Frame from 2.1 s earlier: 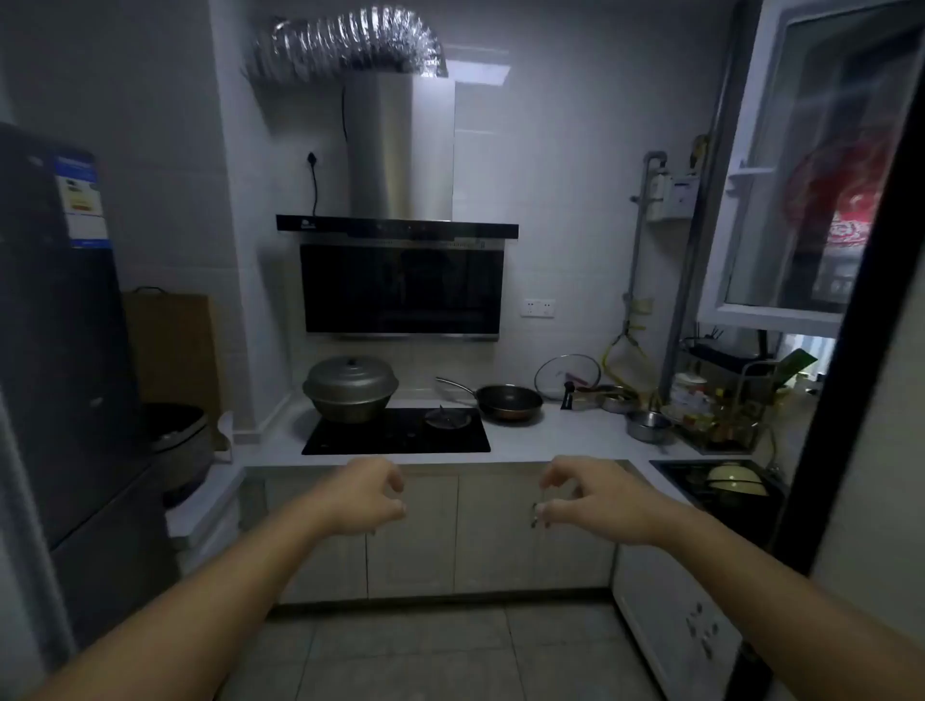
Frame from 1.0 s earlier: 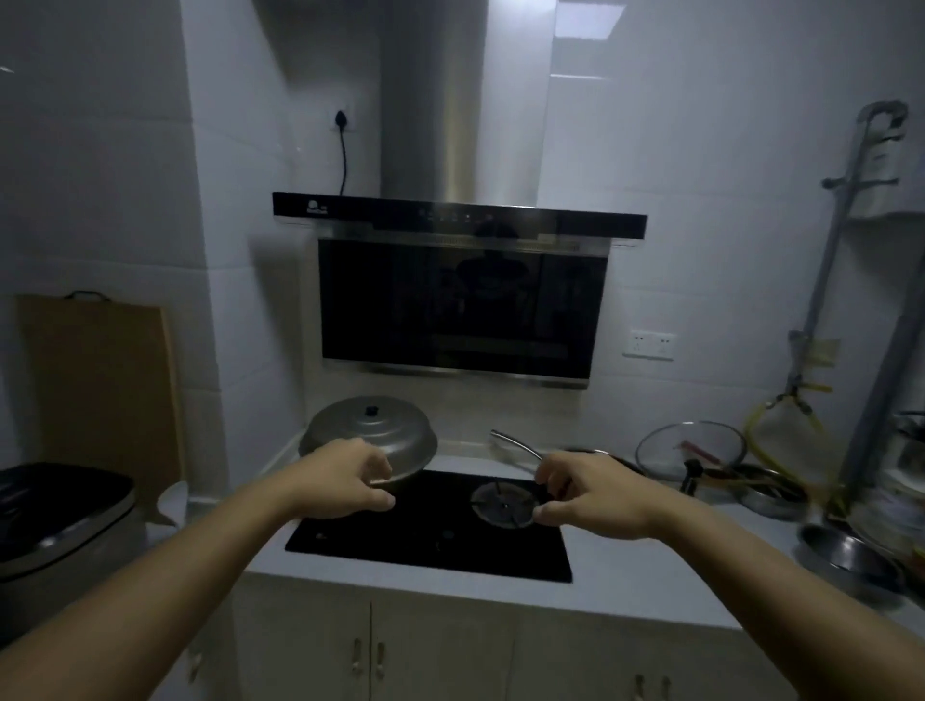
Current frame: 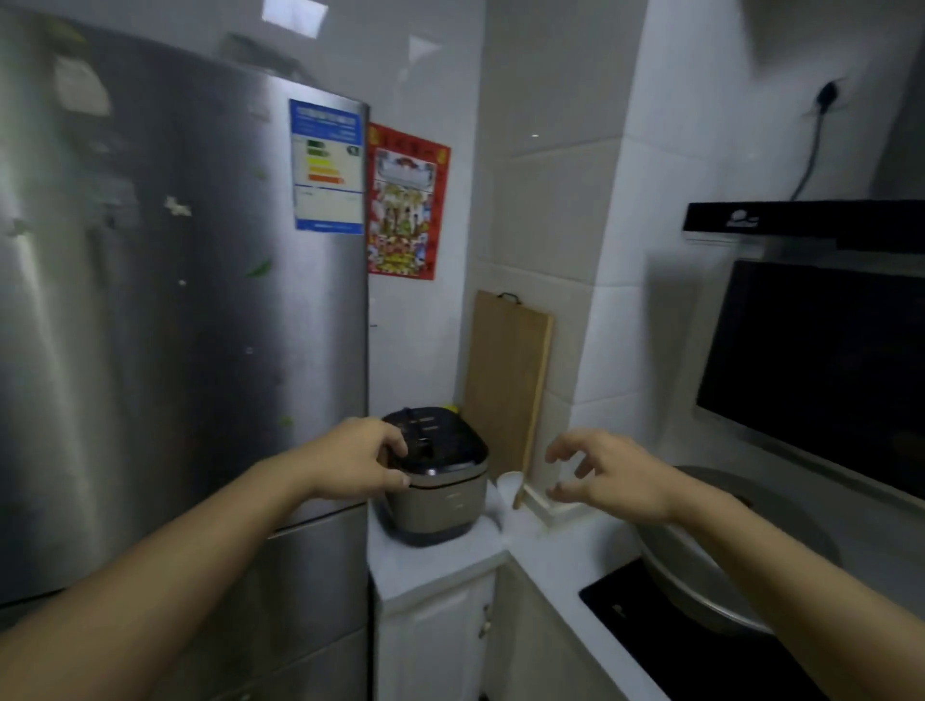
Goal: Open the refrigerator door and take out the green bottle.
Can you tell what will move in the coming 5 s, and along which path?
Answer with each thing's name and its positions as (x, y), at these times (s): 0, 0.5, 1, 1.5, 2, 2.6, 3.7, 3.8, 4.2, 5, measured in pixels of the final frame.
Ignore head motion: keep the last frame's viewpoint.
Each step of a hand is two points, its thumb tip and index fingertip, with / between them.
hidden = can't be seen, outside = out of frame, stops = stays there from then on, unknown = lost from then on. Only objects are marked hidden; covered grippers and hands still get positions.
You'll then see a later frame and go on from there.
stainless steel refrigerator door: (188, 304) (188, 304) (188, 304) (188, 304) (173, 313) (117, 320) (261, 425) (330, 447) (434, 455) (326, 495)
left hand: (410, 479)/(408, 454) (167, 499)/(167, 476) outside outside outside outside outside outside (305, 678)/(274, 545) outside/(180, 638)
right hand: (543, 484)/(544, 455) (319, 485)/(333, 457) (169, 483)/(178, 424) (164, 467)/(137, 381) (158, 466)/(132, 391) (99, 510)/(106, 404) outside/(291, 592) outside/(351, 613) outside/(477, 635) outside/(464, 640)

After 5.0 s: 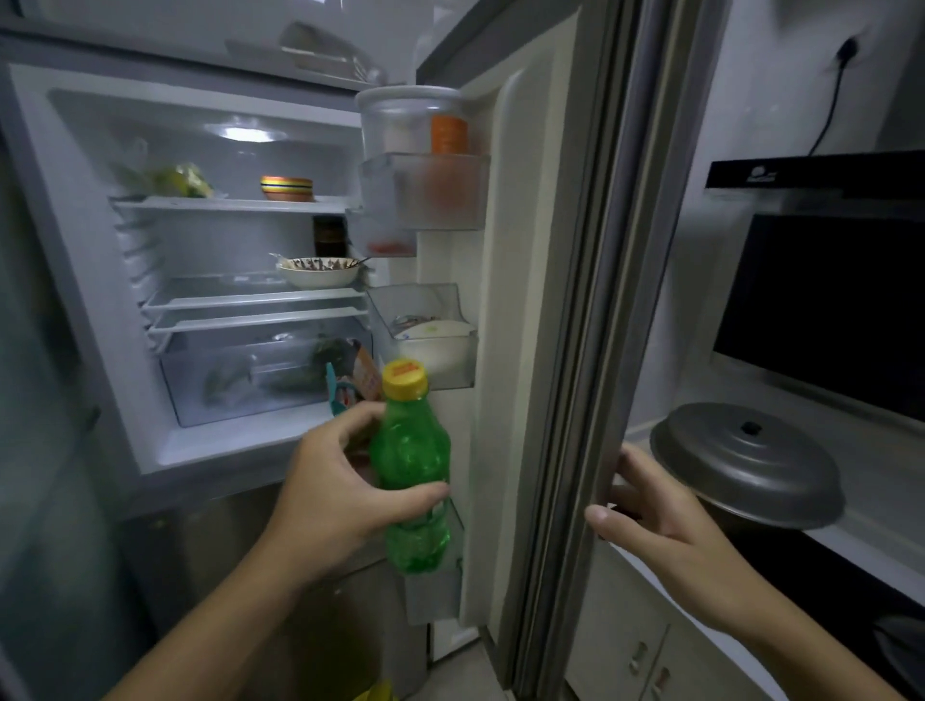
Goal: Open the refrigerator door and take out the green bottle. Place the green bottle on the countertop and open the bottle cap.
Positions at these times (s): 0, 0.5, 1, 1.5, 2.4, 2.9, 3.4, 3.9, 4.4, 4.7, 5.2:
stainless steel refrigerator door: (532, 325) (522, 267) (522, 267) hidden hidden hidden hidden hidden hidden hidden hidden
green plastic bottle: (412, 474) (537, 554) outside outside hidden hidden hidden hidden hidden hidden hidden
yellow bottle cap: (405, 379) (549, 313) outside outside hidden hidden hidden hidden hidden hidden hidden
left hand: (451, 497)/(427, 426) (573, 574)/(558, 457) outside outside unknown
right hand: (589, 510)/(575, 444) (588, 534)/(581, 454) outside outside unknown

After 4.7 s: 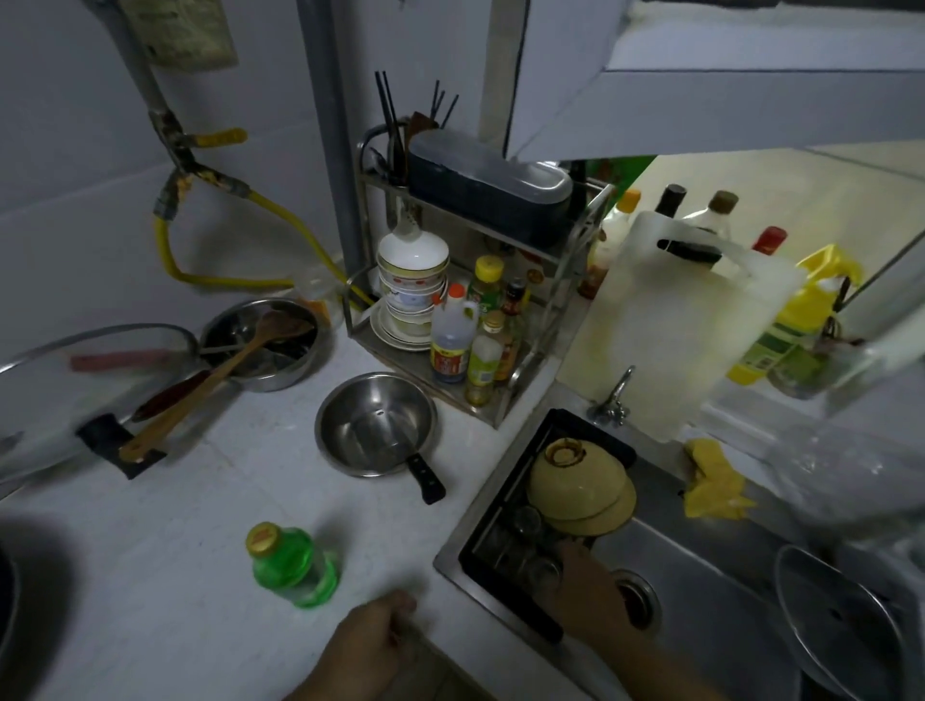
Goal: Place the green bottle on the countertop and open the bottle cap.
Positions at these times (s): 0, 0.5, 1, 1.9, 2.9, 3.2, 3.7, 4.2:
clear drinking glass: (541, 574) (536, 567) (560, 562) (407, 576) (392, 544) stops
left hand: (408, 649)/(425, 617) (427, 627)/(425, 570) (432, 617)/(419, 584) (413, 621)/(397, 575) (407, 577)/(364, 533) (303, 632)/(304, 619) (280, 563)/(281, 523) (277, 551)/(265, 548)
right hand: (533, 585)/(549, 562) (520, 573)/(540, 555) (540, 565)/(561, 572) (416, 625)/(418, 568) (401, 579)/(411, 529) (382, 671)/(386, 635) (237, 616)/(293, 512) (263, 609)/(286, 558)

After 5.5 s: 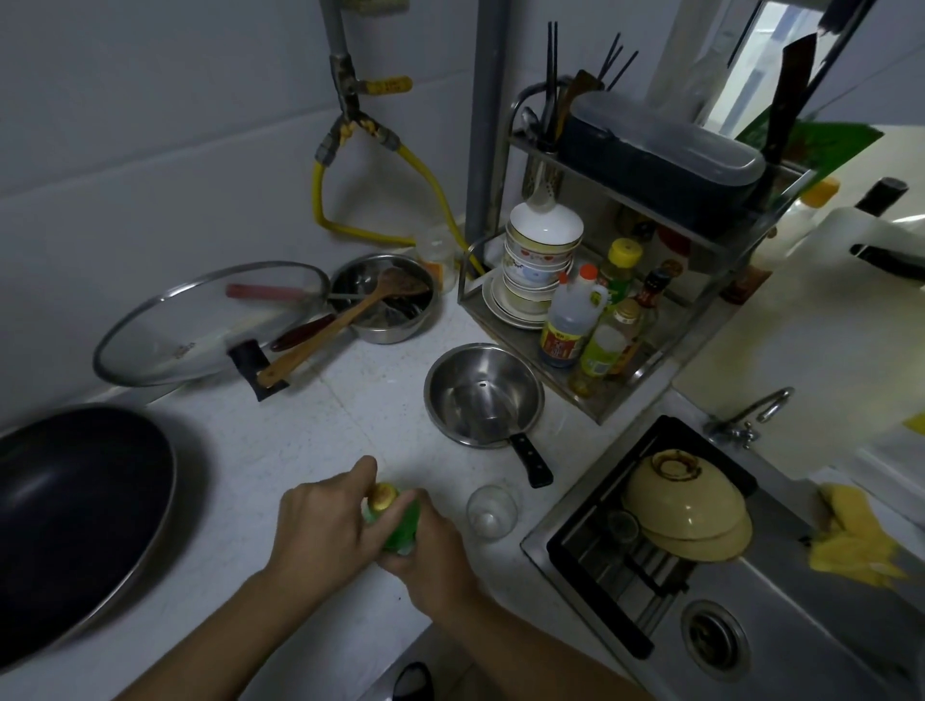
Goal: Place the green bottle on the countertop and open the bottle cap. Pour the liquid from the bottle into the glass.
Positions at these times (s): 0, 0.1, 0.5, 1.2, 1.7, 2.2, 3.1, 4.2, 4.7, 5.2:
green plastic bottle: (397, 525) (397, 525) (394, 523) (392, 521) (396, 528) (399, 533) (415, 542) (570, 557) (575, 574) (581, 580)
yellow bottle cap: (382, 496) (383, 497) (381, 499) (383, 501) (382, 499) (381, 504) (336, 536) (381, 553) stops
left hand: (412, 492)/(365, 507) (421, 491)/(362, 509) (384, 511)/(404, 477) (423, 516)/(381, 442) (393, 514)/(386, 466) (419, 510)/(404, 486) (350, 539)/(343, 527) (401, 605)/(376, 527) (402, 603)/(364, 535) (403, 605)/(366, 542)
right hand: (368, 547)/(391, 506) (366, 549)/(388, 506) (365, 551)/(388, 502) (367, 549)/(385, 517) (361, 552)/(390, 506) (366, 554)/(387, 512) (381, 570)/(407, 524) (546, 593)/(567, 557) (550, 601)/(571, 539) (555, 597)/(577, 549)

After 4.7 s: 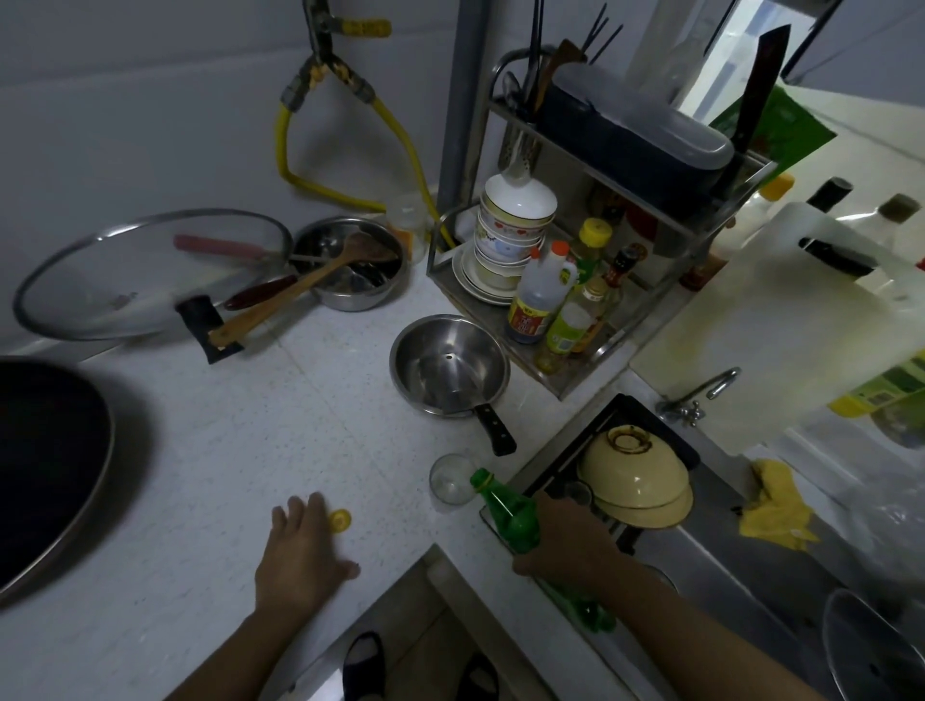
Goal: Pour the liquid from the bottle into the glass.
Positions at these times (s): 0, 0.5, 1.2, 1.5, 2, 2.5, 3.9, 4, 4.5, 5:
green plastic bottle: (532, 538) (538, 543) (546, 546) (544, 542) (542, 544) (540, 545) (515, 533) (508, 533) (428, 521) (364, 506)
yellow bottle cap: (340, 520) (340, 520) (340, 520) (340, 520) (340, 520) (340, 520) (341, 518) (341, 518) (318, 489) (305, 483)
left hand: (360, 568)/(322, 501) (361, 570)/(324, 509) (360, 572)/(324, 513) (362, 571)/(324, 510) (361, 572)/(325, 514) (362, 571)/(325, 503) (345, 527)/(338, 508) (345, 527)/(345, 522) (325, 510)/(330, 489) (308, 502)/(314, 475)
right hand: (508, 562)/(530, 506) (513, 559)/(535, 515) (517, 560)/(541, 513) (515, 552)/(543, 510) (515, 556)/(537, 507) (515, 563)/(534, 514) (487, 555)/(509, 516) (480, 557)/(502, 514) (398, 562)/(418, 508) (336, 548)/(354, 495)

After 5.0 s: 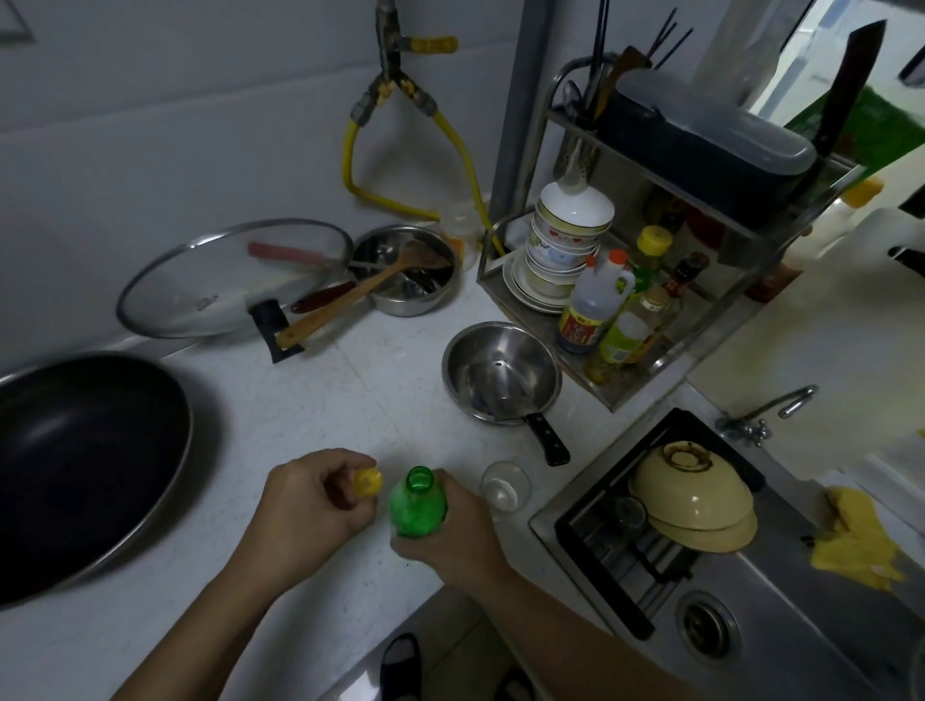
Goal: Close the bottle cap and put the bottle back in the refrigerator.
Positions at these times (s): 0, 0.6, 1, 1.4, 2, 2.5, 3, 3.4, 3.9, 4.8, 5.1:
yellow bottle cap: (367, 481) (387, 486) (403, 486) stops
left hand: (370, 500)/(377, 475) (397, 506)/(401, 469) (417, 508)/(423, 471) (413, 504)/(430, 471) (429, 516)/(403, 472) (430, 526)/(399, 462) (414, 507)/(417, 452) (424, 503)/(408, 480) (428, 516)/(410, 459) (414, 496)/(428, 471) (434, 514)/(411, 470)

